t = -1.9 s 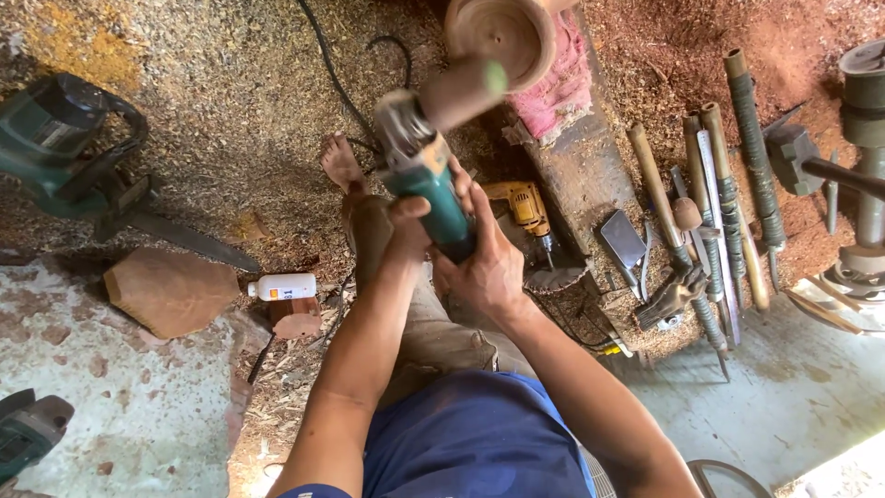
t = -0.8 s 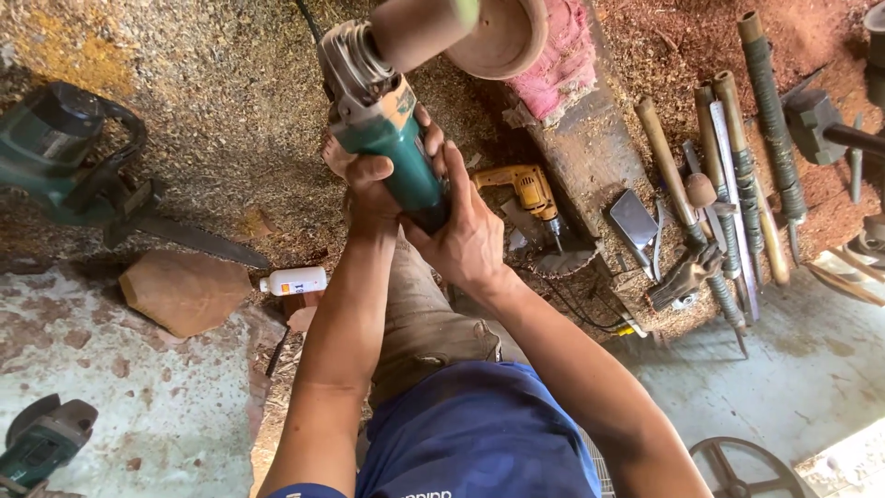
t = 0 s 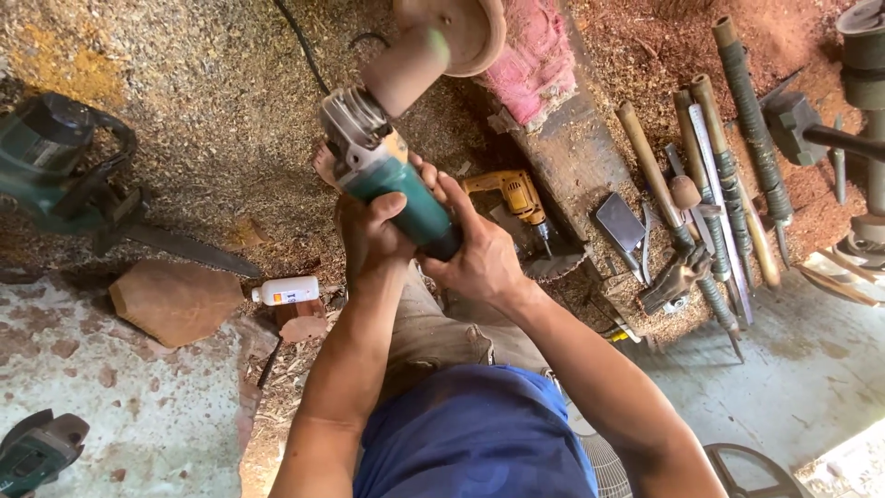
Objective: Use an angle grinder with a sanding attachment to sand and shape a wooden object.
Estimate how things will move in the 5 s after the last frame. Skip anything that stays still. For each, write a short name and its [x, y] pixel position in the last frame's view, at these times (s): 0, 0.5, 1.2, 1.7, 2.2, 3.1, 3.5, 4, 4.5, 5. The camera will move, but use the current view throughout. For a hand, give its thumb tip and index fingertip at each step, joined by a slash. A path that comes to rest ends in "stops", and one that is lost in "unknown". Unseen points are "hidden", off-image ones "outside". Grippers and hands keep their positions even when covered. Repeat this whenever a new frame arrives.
teal angle grinder: [389, 180] [388, 170] [405, 165] [410, 163] [415, 171] [409, 185] [400, 180] [382, 162] [419, 181] [400, 171]
green-tipped sanding drum: [407, 69] [407, 58] [418, 48] [429, 42] [441, 55] [425, 79] [426, 72] [408, 53] [474, 68] [431, 59]
left hand: [402, 199]/[415, 156] [398, 195]/[417, 152] [408, 188]/[434, 146] [411, 186]/[436, 143] [415, 192]/[441, 152] [409, 202]/[433, 161] [403, 199]/[427, 157] [390, 190]/[409, 140] [432, 206]/[450, 161] [410, 197]/[421, 146]
right hand: [430, 257]/[448, 171] [433, 255]/[453, 164] [442, 248]/[468, 160] [447, 248]/[474, 158] [449, 252]/[474, 167] [446, 262]/[467, 178] [430, 256]/[457, 174] [415, 248]/[443, 158] [438, 258]/[476, 179] [433, 254]/[461, 170]

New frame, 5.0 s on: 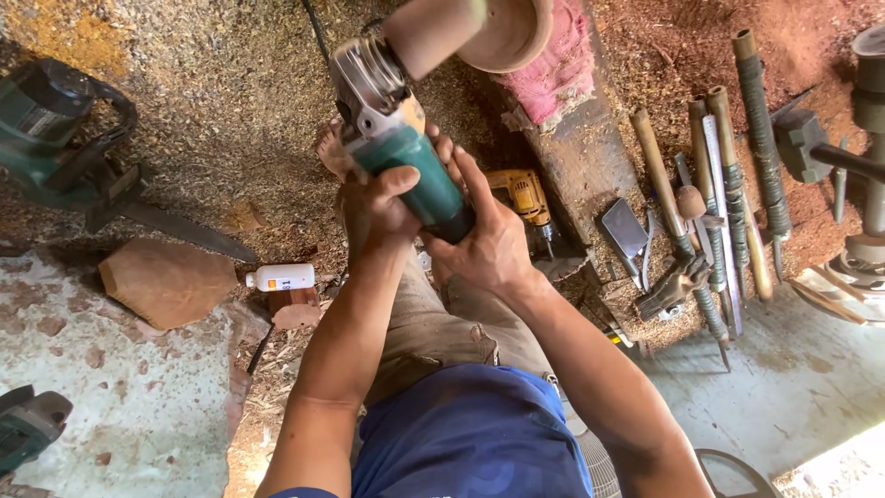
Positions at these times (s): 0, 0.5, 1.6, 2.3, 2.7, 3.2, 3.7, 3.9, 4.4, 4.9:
teal angle grinder: [401, 149] [400, 177] [381, 176] [380, 189] [379, 185] [373, 154] [351, 228] [304, 217] [256, 126] [398, 143]
green-tipped sanding drum: [434, 29] [428, 61] [401, 64] [394, 81] [393, 75] [387, 31] [335, 122] [267, 109] [241, 4] [451, 55]
left hand: [411, 175]/[423, 123] [410, 196]/[429, 150] [393, 199]/[406, 149] [387, 206]/[396, 157] [388, 208]/[408, 161] [387, 186]/[406, 129] [330, 234]/[357, 197] [252, 228]/[310, 184] [170, 111]/[247, 85] [397, 151]/[419, 114]
right hand: [434, 238]/[464, 149] [429, 250]/[459, 167] [417, 253]/[443, 167] [419, 263]/[441, 178] [418, 262]/[444, 174] [418, 241]/[445, 148] [475, 6]/outside outside [496, 2]/[507, 11] [388, 245]/[431, 168]

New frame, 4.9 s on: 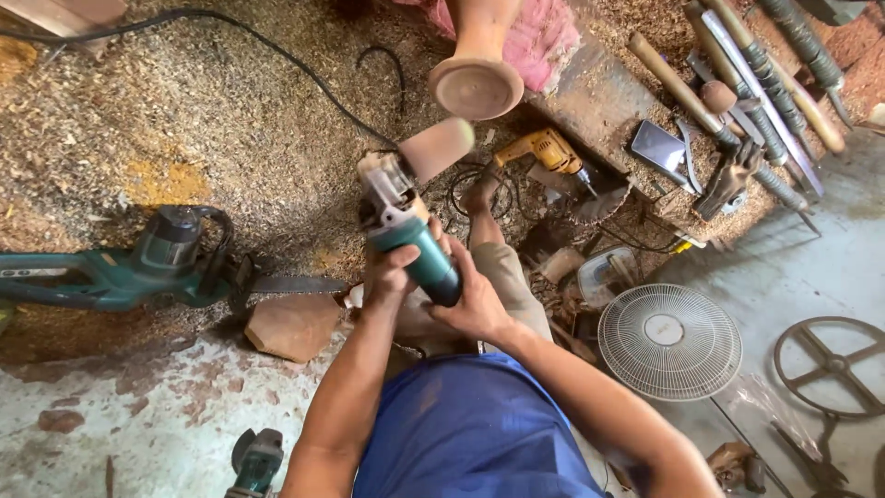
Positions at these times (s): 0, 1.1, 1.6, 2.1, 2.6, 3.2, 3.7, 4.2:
teal angle grinder: [411, 238] [418, 222] [338, 250] [313, 245] [277, 260] [278, 250] [475, 243] [554, 276]
green-tipped sanding drum: [437, 148] [447, 129] [316, 149] [284, 145] [237, 165] [210, 136] [540, 166] [640, 254]
left hand: [413, 256]/[422, 209] [419, 235]/[439, 202] [296, 285]/[346, 219] [235, 250]/[311, 214] [193, 263]/[265, 233] [181, 273]/[258, 215] [452, 260]/[514, 224] [567, 299]/[602, 212]
right hand: [426, 326]/[446, 243] [442, 298]/[458, 234] [408, 321]/[390, 256] [457, 160]/[486, 118] [490, 60]/[510, 51] [448, 267]/[451, 245] [438, 326]/[450, 260] [498, 335]/[508, 275]

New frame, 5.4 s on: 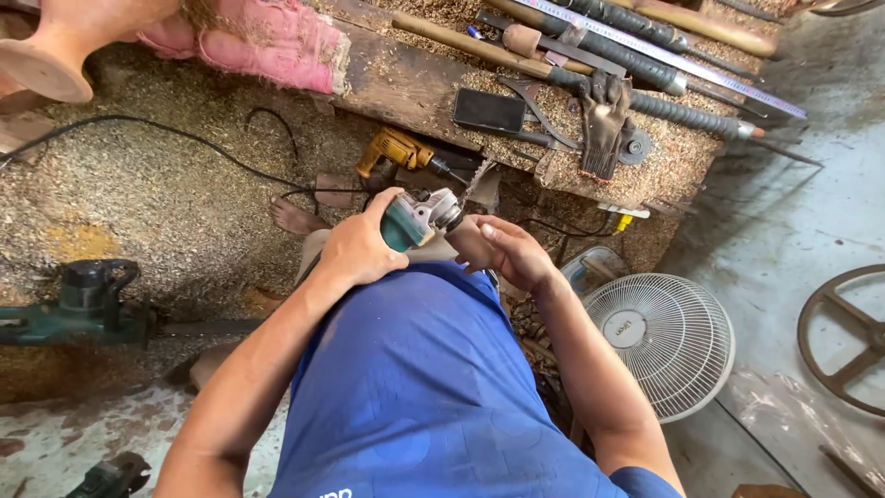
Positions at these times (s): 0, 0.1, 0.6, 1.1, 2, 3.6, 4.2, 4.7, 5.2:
teal angle grinder: [408, 221] [410, 224] [413, 219] [423, 220] [400, 243] [410, 228] [418, 206] [404, 228] [390, 250]
green-tipped sanding drum: [472, 242] [472, 247] [472, 238] [475, 255] [466, 226] [476, 233] [797, 412] outside hidden
left hand: [400, 261]/[397, 187] [403, 259]/[400, 187] [407, 257]/[401, 183] [419, 252]/[423, 189] [432, 234]/[427, 204] [432, 237]/[433, 192] [418, 220]/[429, 196] unknown
right hand: [488, 226]/[464, 219] [483, 230]/[463, 221] [482, 231]/[462, 228] [483, 234]/[459, 239] [458, 233]/[481, 190] [476, 239]/[476, 226] [583, 300]/[587, 288] outside unknown

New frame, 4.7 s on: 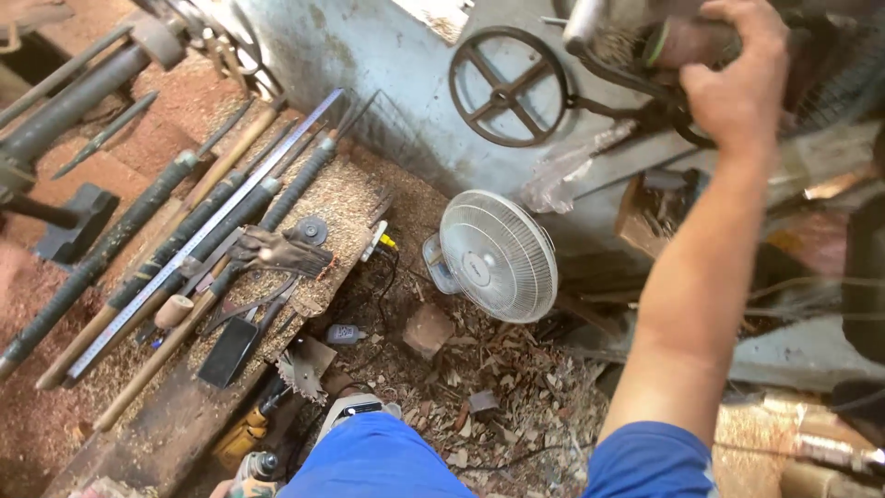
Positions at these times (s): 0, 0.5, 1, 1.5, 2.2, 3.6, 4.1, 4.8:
tan rounded sanding drum: [173, 313] [173, 313] [173, 313] [167, 404] outside outside outside outside
small yellow-edged sanding disc: hidden hidden [243, 286] [235, 339] [218, 450] stops

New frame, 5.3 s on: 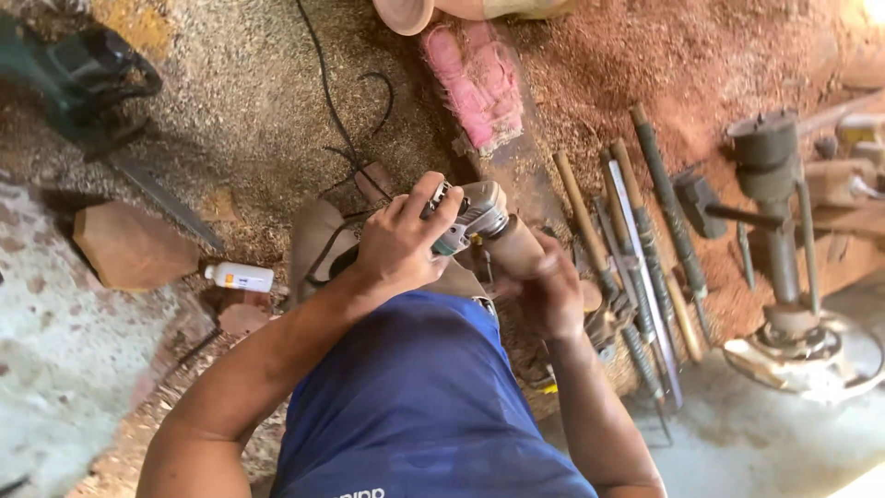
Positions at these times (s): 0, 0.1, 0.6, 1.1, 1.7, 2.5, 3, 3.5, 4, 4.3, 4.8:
teal angle grinder: [456, 228] [460, 230] [455, 244] [490, 253] [438, 225] [358, 200] [373, 157] [365, 145] [370, 157] [374, 157] [383, 150]
tan rounded sanding drum: [514, 248] [521, 251] [526, 262] [556, 276] [446, 117] [356, 98] [390, 57] [379, 49] [371, 61] [383, 64] [396, 59]
left hand: [444, 253]/[463, 193] [445, 251]/[463, 195] [454, 255]/[475, 204] [487, 268]/[503, 220] [398, 234]/[405, 194] [366, 224]/[364, 182] [345, 150]/[383, 129] [340, 147]/[385, 129] [341, 150]/[386, 133] [346, 150]/[392, 133] [352, 150]/[397, 132]
right hand: [533, 262]/[519, 237] [565, 249]/[500, 249] [563, 237]/[508, 252] [563, 278]/[536, 257] [416, 263]/[424, 204] [374, 255]/[391, 181] [382, 224]/[404, 142] [386, 217]/[408, 136] [397, 219]/[410, 138] [397, 220]/[416, 141] [398, 221]/[424, 138]

